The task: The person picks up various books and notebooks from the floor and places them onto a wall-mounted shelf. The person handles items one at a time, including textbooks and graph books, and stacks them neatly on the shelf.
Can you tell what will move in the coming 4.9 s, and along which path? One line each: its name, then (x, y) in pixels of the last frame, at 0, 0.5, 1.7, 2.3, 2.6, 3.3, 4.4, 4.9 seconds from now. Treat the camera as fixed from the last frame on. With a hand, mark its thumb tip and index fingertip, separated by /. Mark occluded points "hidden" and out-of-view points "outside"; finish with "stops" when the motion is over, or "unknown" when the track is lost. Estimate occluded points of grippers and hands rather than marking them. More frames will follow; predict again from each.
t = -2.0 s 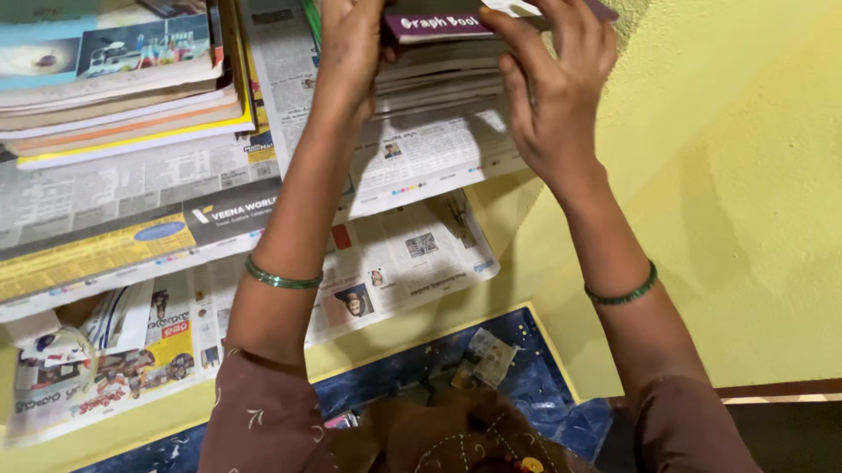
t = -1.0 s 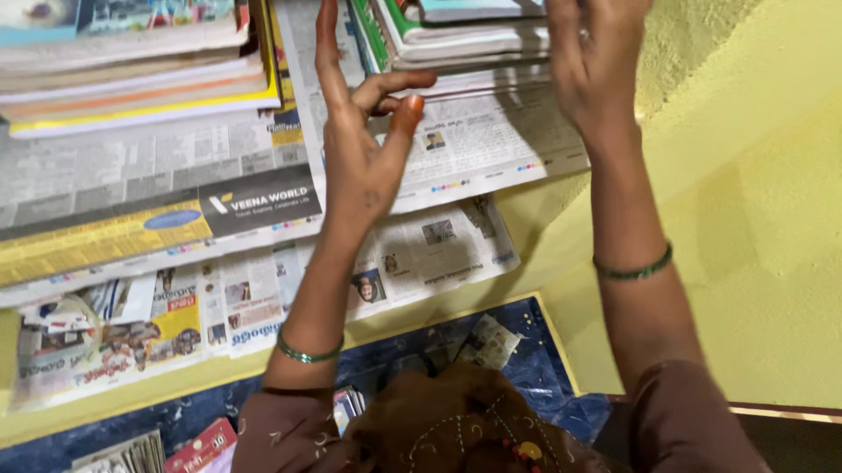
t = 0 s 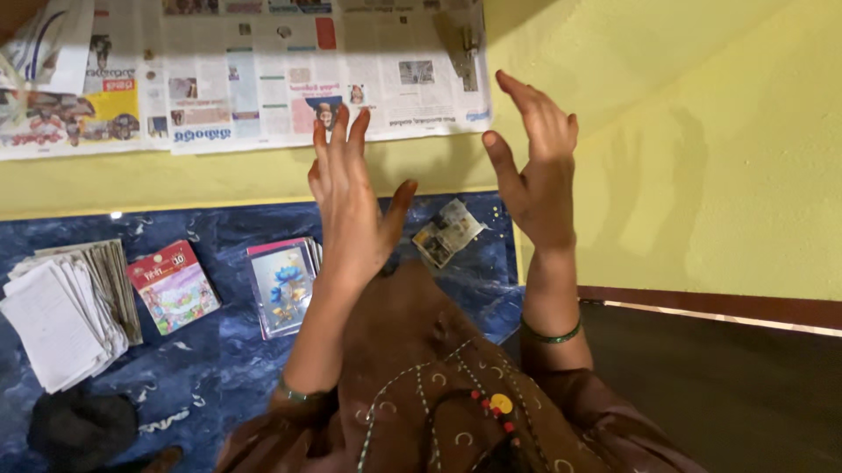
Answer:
left hand: (415, 185)/(362, 111) (361, 332)/(340, 263) outside outside outside outside outside outside
right hand: (485, 132)/(504, 78) (408, 277)/(426, 225) outside outside outside outside outside outside

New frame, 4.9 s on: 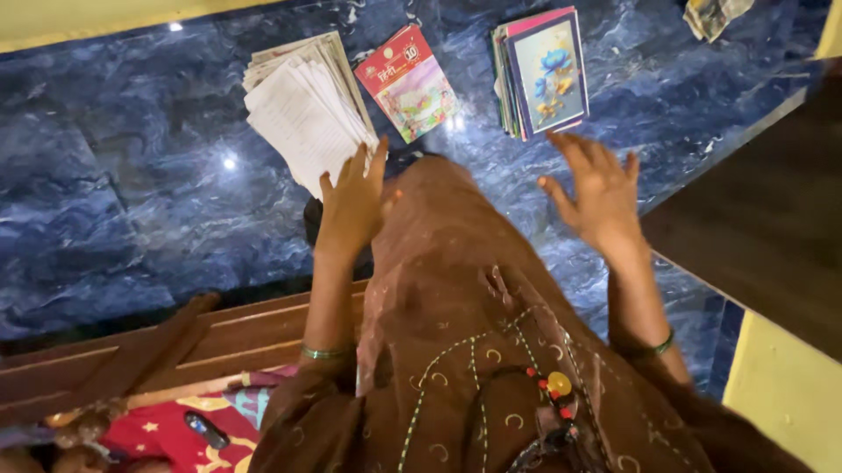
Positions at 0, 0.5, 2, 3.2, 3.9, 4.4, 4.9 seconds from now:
red Hindi class 10 textbook: (407, 83) (407, 83) (419, 100) (497, 188) outside hidden hidden
left hand: (400, 195)/(381, 139) (445, 212)/(447, 187) (415, 136)/(406, 137) (430, 237)/(421, 204) (499, 208)/(487, 135) unknown
right hand: (542, 180)/(554, 135) (460, 166)/(461, 138) (453, 132)/(454, 127) (539, 228)/(550, 200) (798, 157)/outside unknown

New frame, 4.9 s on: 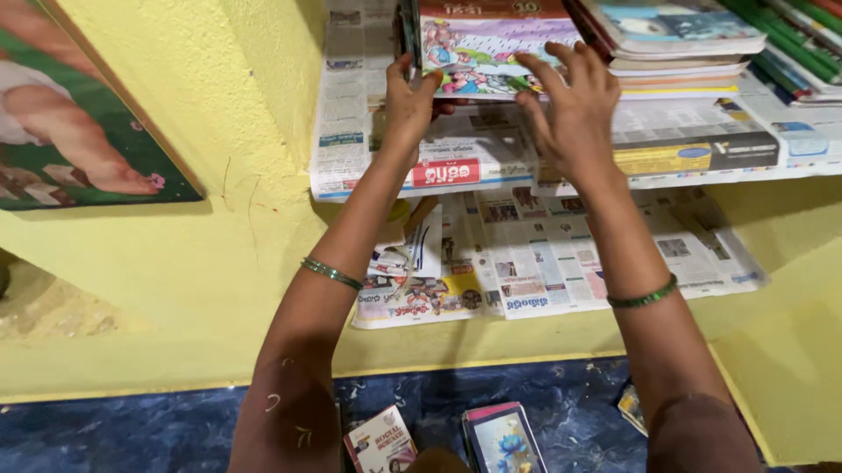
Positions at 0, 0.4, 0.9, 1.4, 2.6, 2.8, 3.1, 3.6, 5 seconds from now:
red Hindi class 10 textbook: (500, 39) (503, 22) (468, 40) hidden hidden hidden hidden hidden hidden
small pink and white book with portrait: (403, 464) (403, 464) (403, 464) (403, 464) (403, 464) (403, 464) (403, 464) (403, 464) (428, 444)
left hand: (438, 70)/(413, 57) (446, 136)/(425, 99) (441, 130)/(434, 103) (443, 126)/(435, 104) outside outside outside outside (433, 462)/(417, 457)
right hand: (521, 96)/(530, 56) (510, 75)/(511, 50) (505, 56)/(514, 41) (531, 61)/(550, 44) (458, 431)/(457, 400) outside/(423, 445) outside outside (445, 459)/(448, 446)

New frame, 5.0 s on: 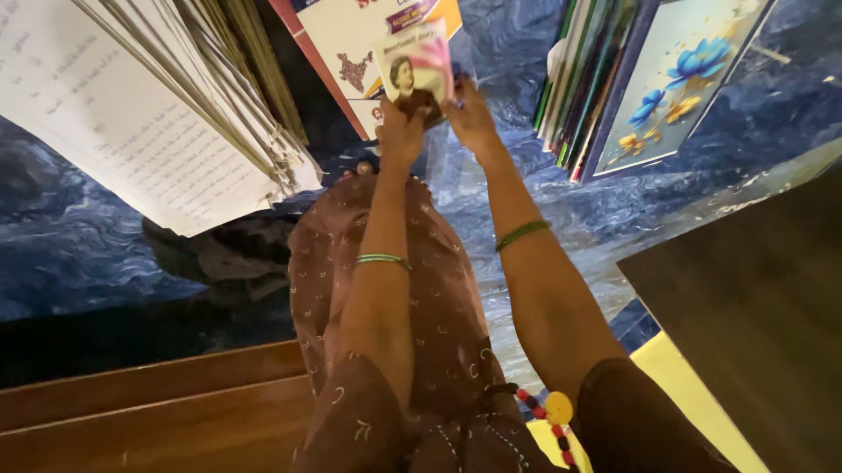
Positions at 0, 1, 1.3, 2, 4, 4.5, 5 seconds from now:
small pink and white book with portrait: (416, 68) outside outside hidden hidden hidden hidden
left hand: (421, 105)/(385, 88) (433, 462)/(442, 408) outside unknown
right hand: (445, 100)/(453, 72) (544, 457)/(529, 410) outside unknown

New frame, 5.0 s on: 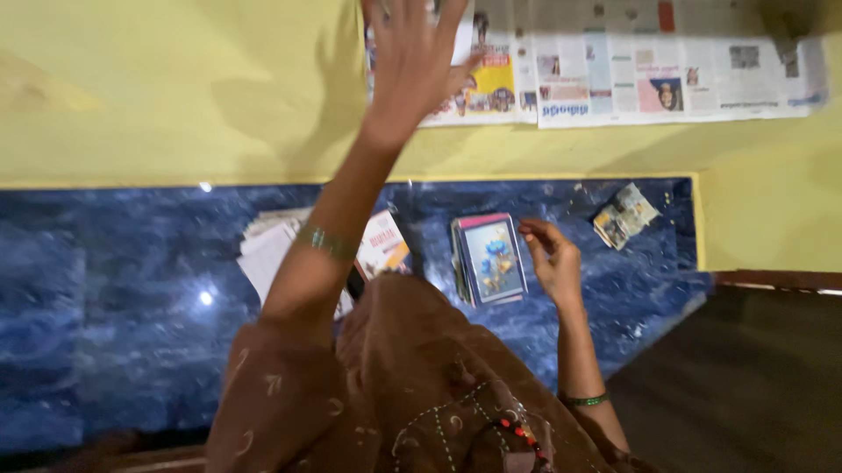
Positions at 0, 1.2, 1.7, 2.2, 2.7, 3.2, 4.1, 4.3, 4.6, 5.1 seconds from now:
white Social Science textbook: (382, 247) (382, 247) (403, 272) (403, 271) (391, 290) (406, 320) (547, 235) (639, 104) outside outside
right hand: (528, 234)/(525, 221) (435, 286)/(434, 280) (438, 272)/(441, 258) (444, 280)/(448, 268) (448, 313)/(453, 301) (463, 325)/(469, 309) (573, 264)/(578, 231) (665, 199)/(673, 154) outside outside

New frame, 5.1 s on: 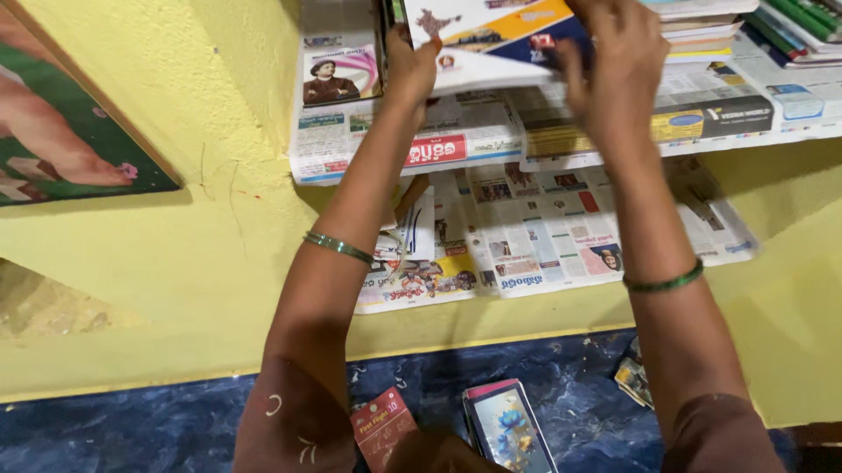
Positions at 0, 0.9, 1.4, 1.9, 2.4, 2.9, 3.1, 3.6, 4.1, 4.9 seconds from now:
white Social Science textbook: (497, 26) (442, 8) hidden hidden hidden hidden hidden hidden hidden hidden
red First Flight textbook: (384, 427) (384, 427) (384, 427) (384, 427) (384, 427) (384, 427) (384, 427) (429, 430) (427, 432) (421, 435)
left hand: (439, 35)/(404, 20) (466, 121)/(433, 69) (461, 109)/(437, 62) (460, 272)/(431, 232) outside outside outside (421, 457)/(405, 455) (423, 456)/(408, 451) outside
right hand: (559, 63)/(573, 21) (471, 24)/(462, 4) unknown

